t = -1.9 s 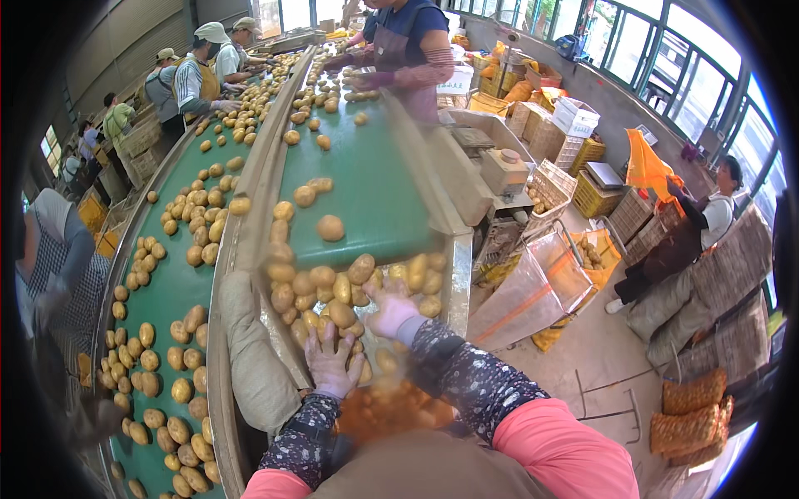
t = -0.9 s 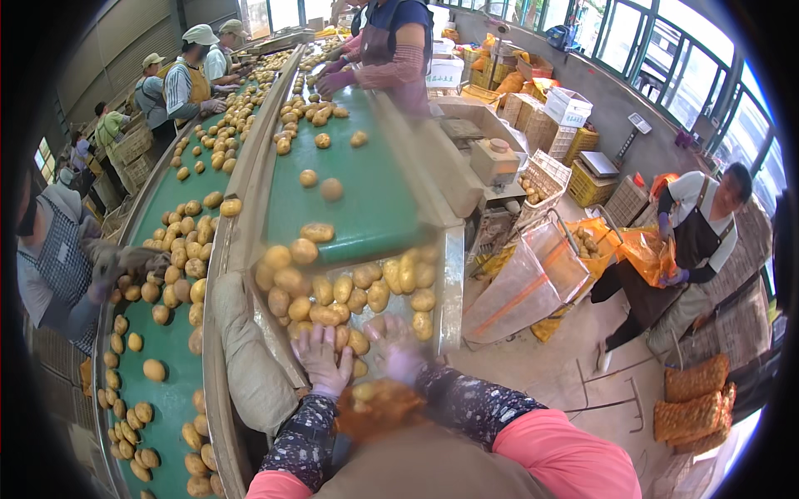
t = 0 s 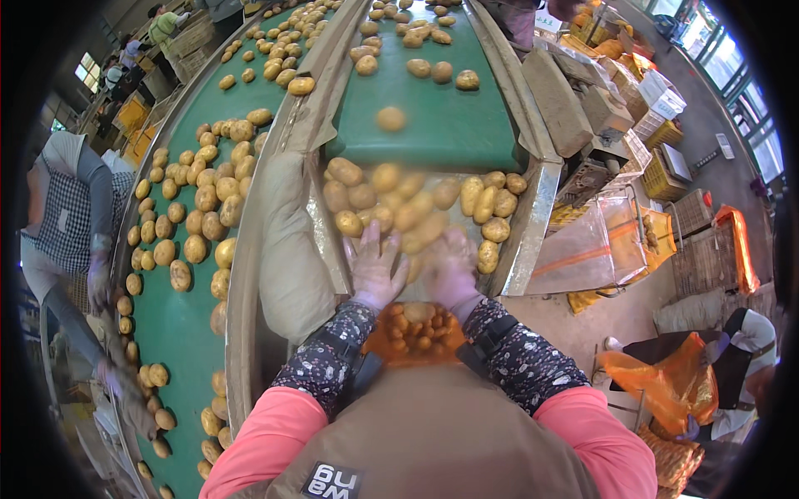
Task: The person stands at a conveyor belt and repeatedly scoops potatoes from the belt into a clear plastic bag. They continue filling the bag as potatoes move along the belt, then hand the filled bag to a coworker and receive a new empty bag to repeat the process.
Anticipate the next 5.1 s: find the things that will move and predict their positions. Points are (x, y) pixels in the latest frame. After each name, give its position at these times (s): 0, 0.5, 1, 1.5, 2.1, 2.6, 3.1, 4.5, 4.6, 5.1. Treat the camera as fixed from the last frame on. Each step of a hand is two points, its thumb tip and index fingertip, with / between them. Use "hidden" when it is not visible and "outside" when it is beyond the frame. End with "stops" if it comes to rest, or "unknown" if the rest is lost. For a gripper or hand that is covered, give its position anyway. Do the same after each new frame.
brownish potato: hidden hidden hidden hidden (480, 173) (480, 173) (480, 173) hidden hidden (726, 192)
left hand: (404, 261)/(396, 233) (415, 286)/(416, 262) (416, 289)/(411, 277) (405, 306)/(394, 305) (406, 302)/(406, 276) (408, 272)/(388, 231) (411, 291)/(404, 253) (419, 297)/(425, 274) (420, 298)/(426, 274) (428, 294)/(435, 268)
right hand: (426, 267)/(427, 246) (413, 244)/(406, 216) (381, 225)/(370, 199) (358, 252)/(357, 236) (314, 242)/(303, 200) (428, 248)/(435, 213) (411, 259)/(406, 249) (475, 187)/(471, 168) (472, 188)/(466, 175) (698, 186)/(722, 176)

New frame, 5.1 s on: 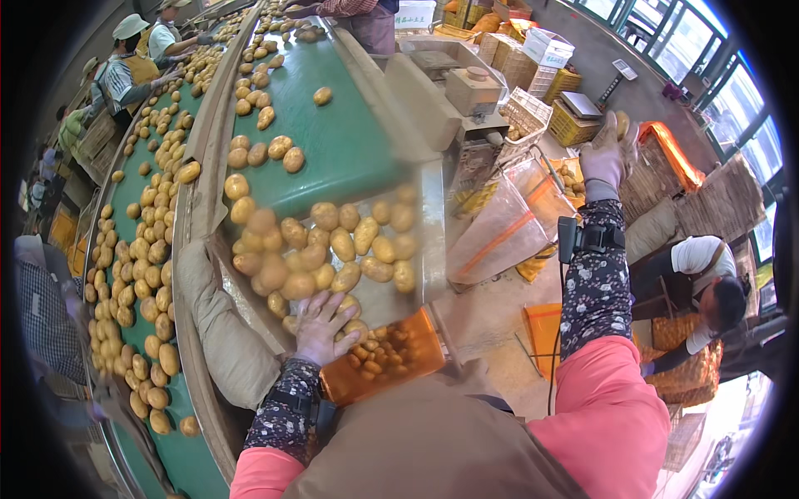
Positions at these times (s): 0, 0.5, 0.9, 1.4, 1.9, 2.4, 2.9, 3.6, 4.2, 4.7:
left hand: (356, 334)/(352, 310) (350, 332)/(341, 306) (322, 315)/(292, 290) (339, 339)/(329, 315) (343, 351)/(343, 332) (340, 335)/(315, 298) (342, 338)/(327, 306) (342, 352)/(329, 340) (353, 353)/(340, 342) (337, 329)/(309, 299)
right hand: (585, 133)/(609, 112) (360, 273)/(343, 245) (327, 288)/(317, 261) (306, 285)/(293, 262) (286, 287)/(275, 269) (308, 276)/(301, 240) (301, 291)/(301, 253) (345, 323)/(336, 304) (280, 303)/(267, 283) (298, 276)/(277, 268)

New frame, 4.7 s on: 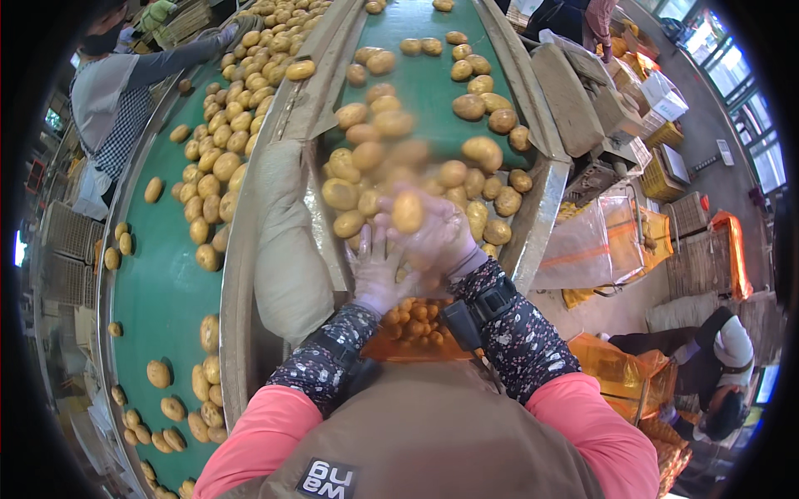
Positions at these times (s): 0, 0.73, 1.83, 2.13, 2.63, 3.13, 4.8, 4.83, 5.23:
oval yellow potato: hidden hidden (434, 203) (426, 225) hidden hidden hidden hidden hidden
left hand: (414, 274)/(400, 234) (411, 288)/(417, 267) (417, 272)/(413, 234) (418, 275)/(417, 239) (417, 276)/(418, 248) (420, 251)/(419, 220) (418, 275)/(421, 245) (419, 275)/(422, 245) (413, 304)/(422, 280)
right hand: (419, 206)/(393, 190) (418, 225)/(423, 202) (425, 230)/(430, 180) (420, 207)/(429, 179) (478, 207)/(490, 175) (494, 195)/(494, 185) (427, 224)/(423, 183) (427, 226)/(424, 184) (417, 234)/(413, 222)

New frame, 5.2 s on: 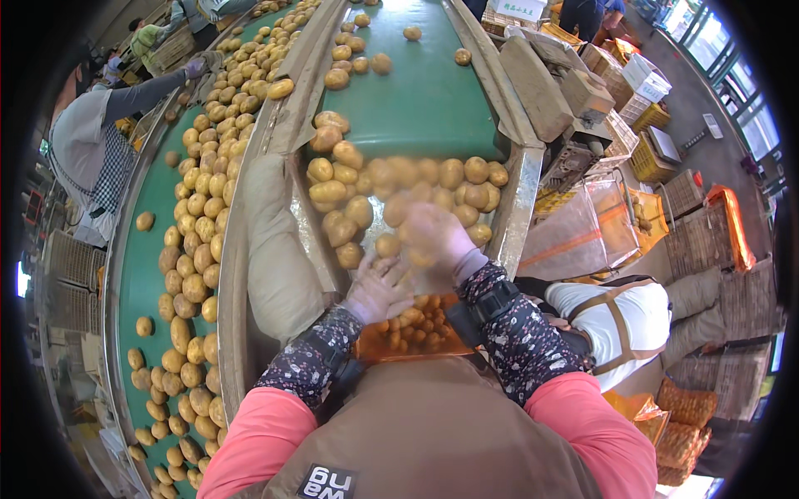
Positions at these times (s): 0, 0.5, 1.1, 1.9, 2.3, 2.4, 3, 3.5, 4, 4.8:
round tan potato: hidden hidden hidden hidden hidden hidden (429, 173) (437, 189) hidden hidden
left hand: (408, 302)/(414, 277) (399, 275)/(393, 242) (406, 281)/(409, 258) (402, 295)/(388, 284) (412, 272)/(400, 231) (412, 275)/(403, 237) (414, 286)/(421, 254) (417, 254)/(422, 227) (408, 277)/(405, 254) (397, 261)/(385, 230)
right hand: (405, 230)/(400, 219) (423, 218)/(433, 181) (406, 210)/(409, 167) (353, 246)/(348, 239) (420, 175)/(424, 149) (422, 179)/(427, 158) (444, 161)/(425, 156) (435, 159)/(422, 158) (344, 235)/(331, 209) (411, 243)/(410, 219)

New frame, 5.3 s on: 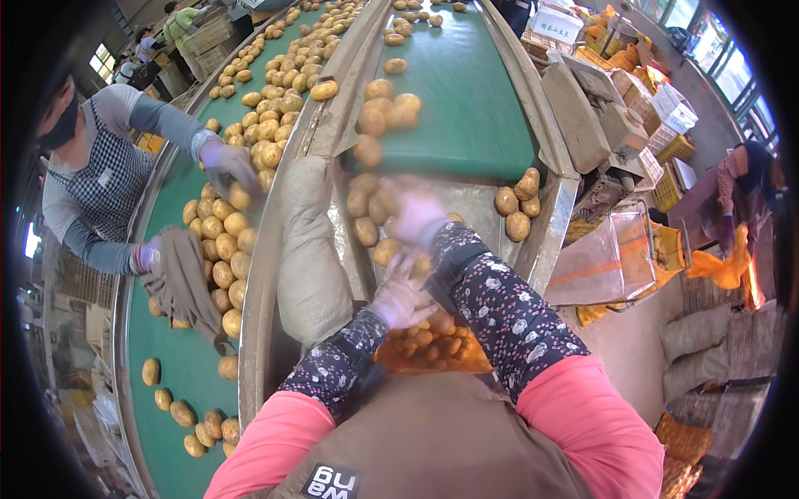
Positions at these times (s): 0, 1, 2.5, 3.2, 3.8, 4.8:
left hand: (432, 308)/(436, 287) (432, 359)/(438, 333) (432, 327)/(447, 310) (434, 336)/(443, 319) (445, 330)/(450, 311) (445, 312)/(455, 296)
right hand: (393, 219)/(387, 182) (379, 291)/(374, 273) (439, 281)/(440, 251) (399, 268)/(392, 244) (372, 246)/(372, 240) (453, 255)/(459, 258)

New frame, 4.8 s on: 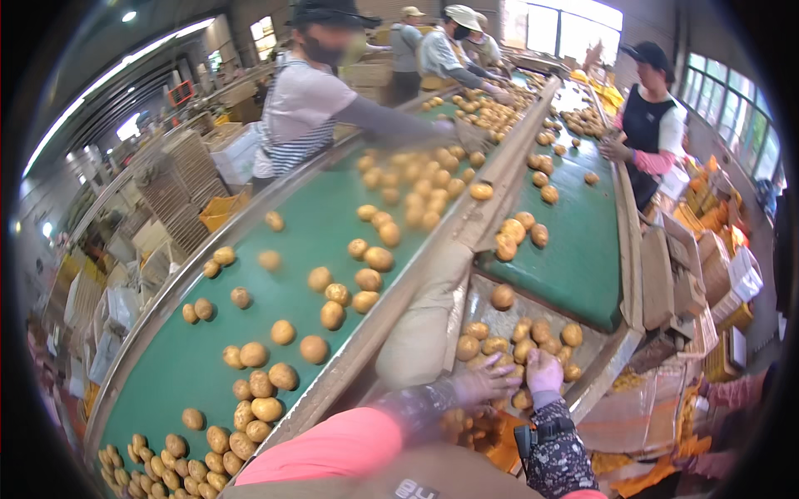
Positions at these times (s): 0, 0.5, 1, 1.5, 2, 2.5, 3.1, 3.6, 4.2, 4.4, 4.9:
left hand: (496, 398)/(512, 387) (493, 383)/(504, 366) (496, 376)/(509, 353) (497, 387)/(512, 371) (500, 393)/(520, 380) (514, 393)/(535, 383) (500, 390)/(516, 382) (494, 393)/(509, 381) (489, 397)/(506, 371) (485, 399)/(502, 375) (498, 381)/(512, 342)
right hand: (527, 350)/(529, 355) (506, 376)/(523, 345) (520, 364)/(542, 338) (512, 372)/(525, 349) (580, 411)/(600, 393) (528, 447)/(525, 454) (522, 453)/(524, 453) (519, 351)/(536, 329) (529, 328)/(536, 322) (532, 329)/(531, 310) (539, 330)/(534, 312)

